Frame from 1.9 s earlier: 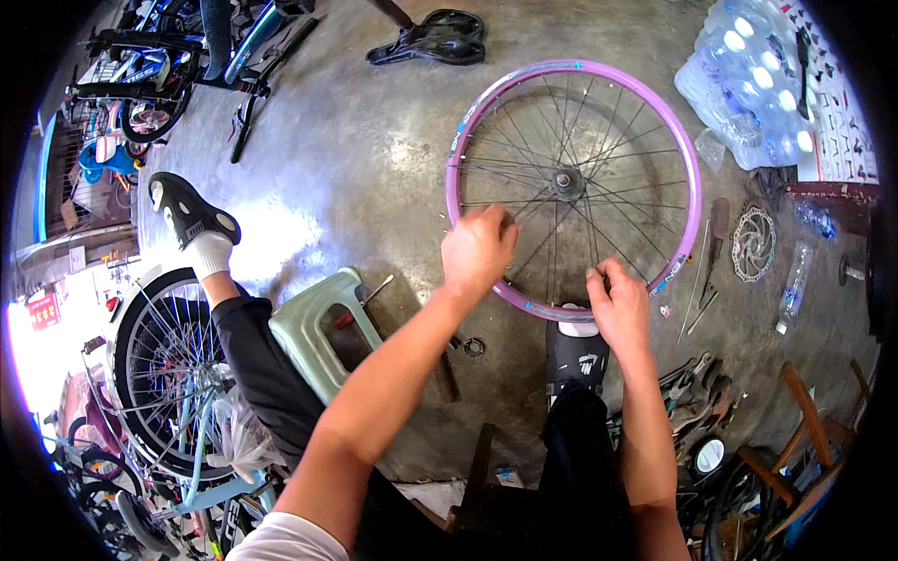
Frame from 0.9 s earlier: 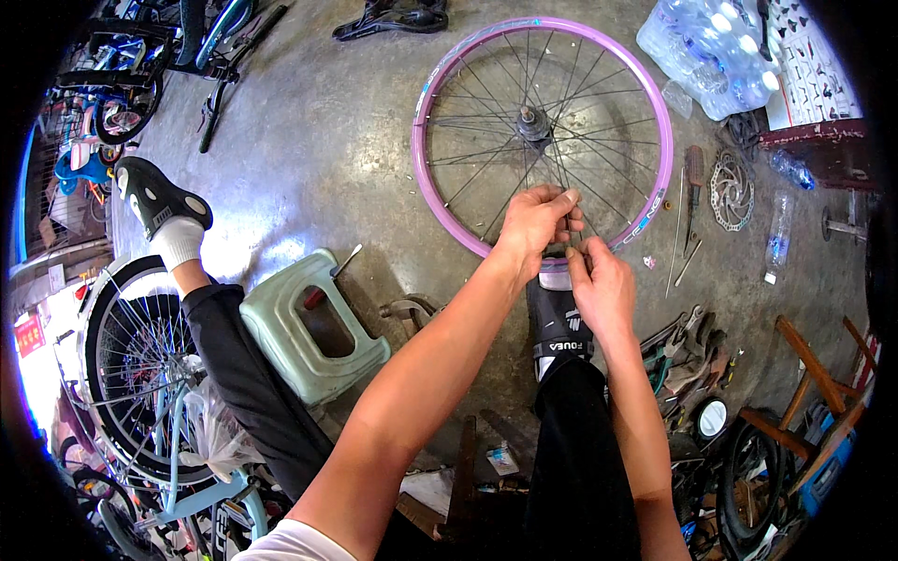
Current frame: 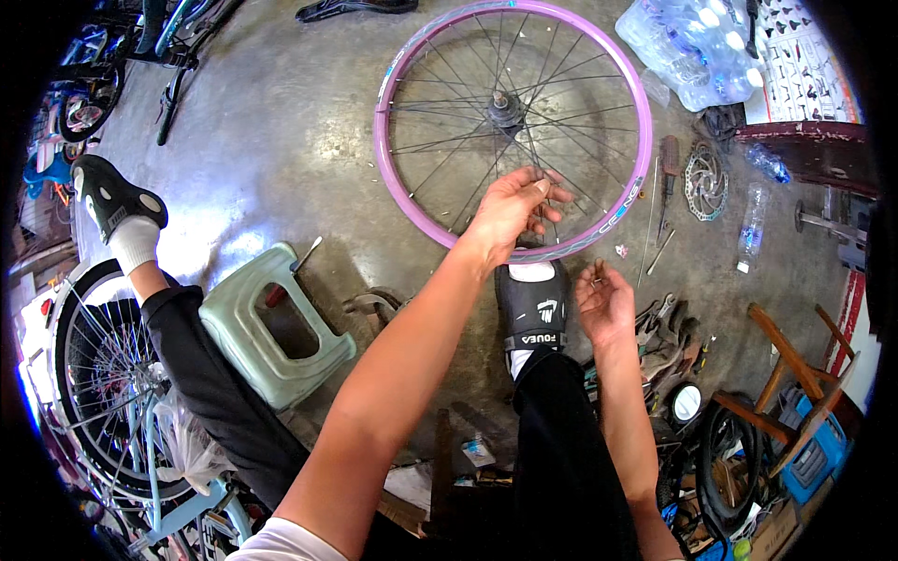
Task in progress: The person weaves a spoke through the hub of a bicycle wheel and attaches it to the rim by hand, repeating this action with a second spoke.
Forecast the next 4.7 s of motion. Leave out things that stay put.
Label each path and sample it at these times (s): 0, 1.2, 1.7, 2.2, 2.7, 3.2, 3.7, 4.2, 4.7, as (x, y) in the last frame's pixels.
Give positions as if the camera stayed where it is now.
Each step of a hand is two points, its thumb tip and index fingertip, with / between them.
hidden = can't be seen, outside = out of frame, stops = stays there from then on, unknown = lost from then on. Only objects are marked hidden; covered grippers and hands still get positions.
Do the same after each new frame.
thin black spoke: (536, 160) (537, 180) stops
left hand: (547, 184)/(556, 182) (543, 198)/(555, 202) stops

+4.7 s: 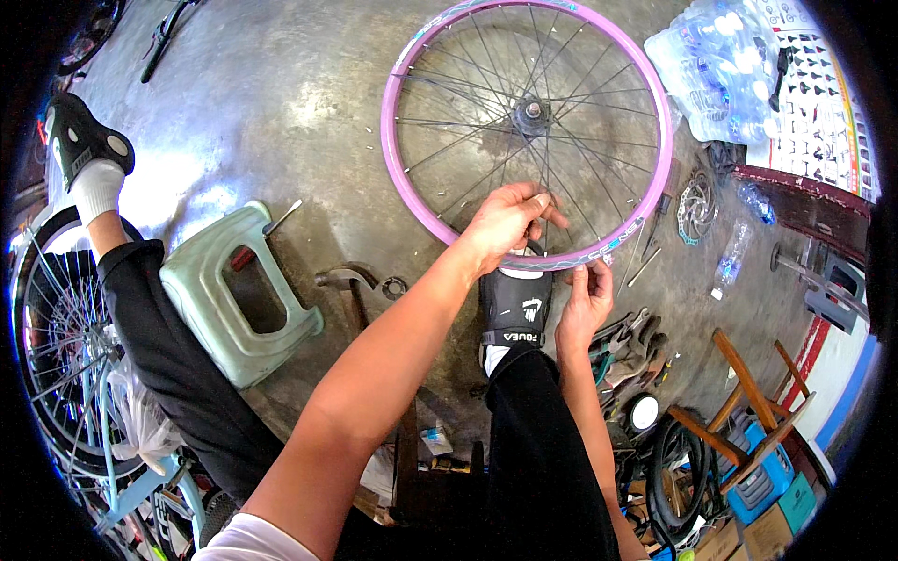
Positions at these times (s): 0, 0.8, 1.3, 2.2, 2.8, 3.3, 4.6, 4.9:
thin black spoke: (546, 174) (546, 176) (540, 177) (547, 155) (544, 164) stops
left hand: (548, 198)/(555, 208) (547, 199)/(556, 208) (539, 199)/(550, 211) (563, 223)/(575, 204) (570, 236)/(571, 231) (572, 241)/(574, 237) stops
right hand: (579, 266)/(583, 258) (577, 262)/(581, 259) (570, 272)/(562, 268) (585, 248)/(578, 255) (585, 254)/(580, 262) stops

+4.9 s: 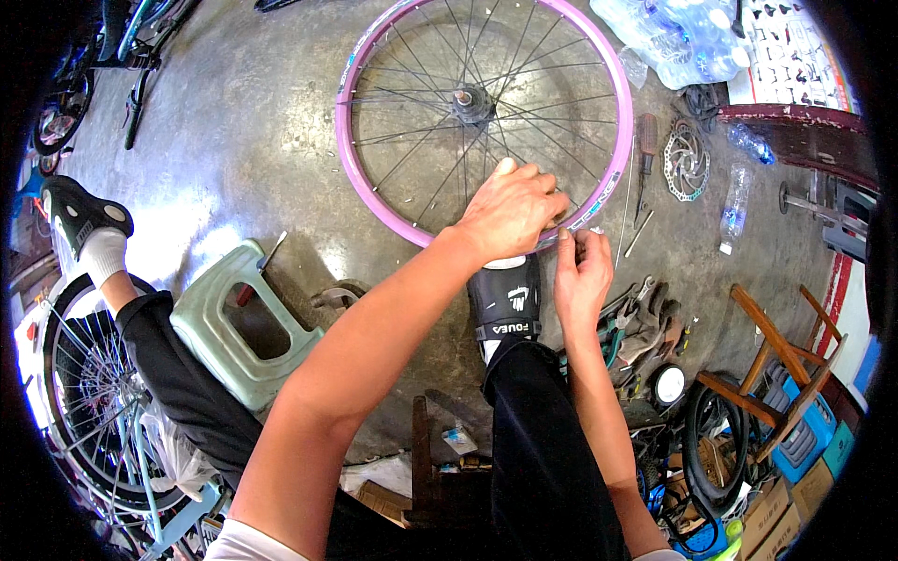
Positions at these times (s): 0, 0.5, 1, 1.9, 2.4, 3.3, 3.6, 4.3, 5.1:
left hand: (547, 224)/(553, 212) (546, 222)/(551, 208) (549, 224)/(550, 216) (554, 224)/(550, 217) (551, 225)/(551, 217) (556, 222)/(550, 215) (556, 220)/(552, 212) (568, 203)/(567, 189) (536, 189)/(524, 192)
right hand: (565, 233)/(571, 239) (568, 230)/(572, 241) (565, 232)/(571, 239) (567, 231)/(571, 240) (567, 231)/(571, 238) (568, 231)/(572, 236) (571, 228)/(575, 232) (577, 220)/(581, 224) (610, 186)/(612, 190)

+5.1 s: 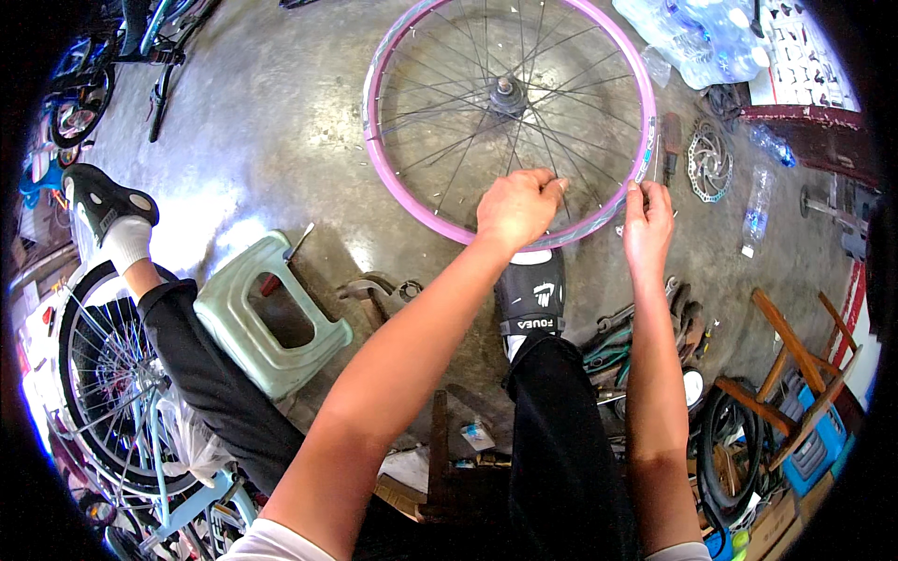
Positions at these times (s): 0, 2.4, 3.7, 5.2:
thin black spoke: (549, 157) (560, 169) (562, 164) (567, 163)
left hand: (561, 186)/(550, 189) (567, 199)/(559, 199) (569, 197)/(562, 199) (573, 199)/(568, 194)
right hand: (634, 184)/(636, 189) (584, 250)/(582, 243) (576, 238)/(575, 230) (580, 237)/(581, 231)

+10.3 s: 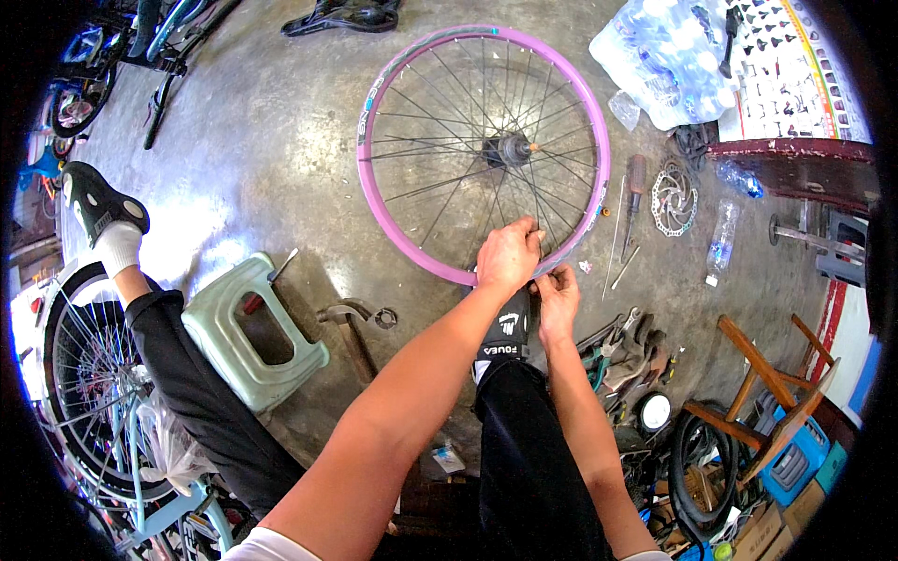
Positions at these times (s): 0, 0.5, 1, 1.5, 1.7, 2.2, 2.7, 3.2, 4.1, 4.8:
left hand: (538, 235)/(530, 236) (533, 251)/(527, 245) (540, 261)/(541, 255) (542, 260)/(535, 254) (546, 256)/(540, 254) (541, 262)/(538, 254) (539, 267)/(541, 251) (545, 276)/(553, 250) (389, 288)/(353, 264) (388, 288)/(352, 262)
right hand: (540, 268)/(542, 269) (539, 268)/(540, 267) (535, 267)/(537, 267) (536, 268)/(542, 268) (536, 268)/(542, 267) (538, 267)/(544, 266) (539, 268)/(544, 266) (550, 270)/(550, 268) (483, 266)/(496, 250) (480, 139)/(466, 144)

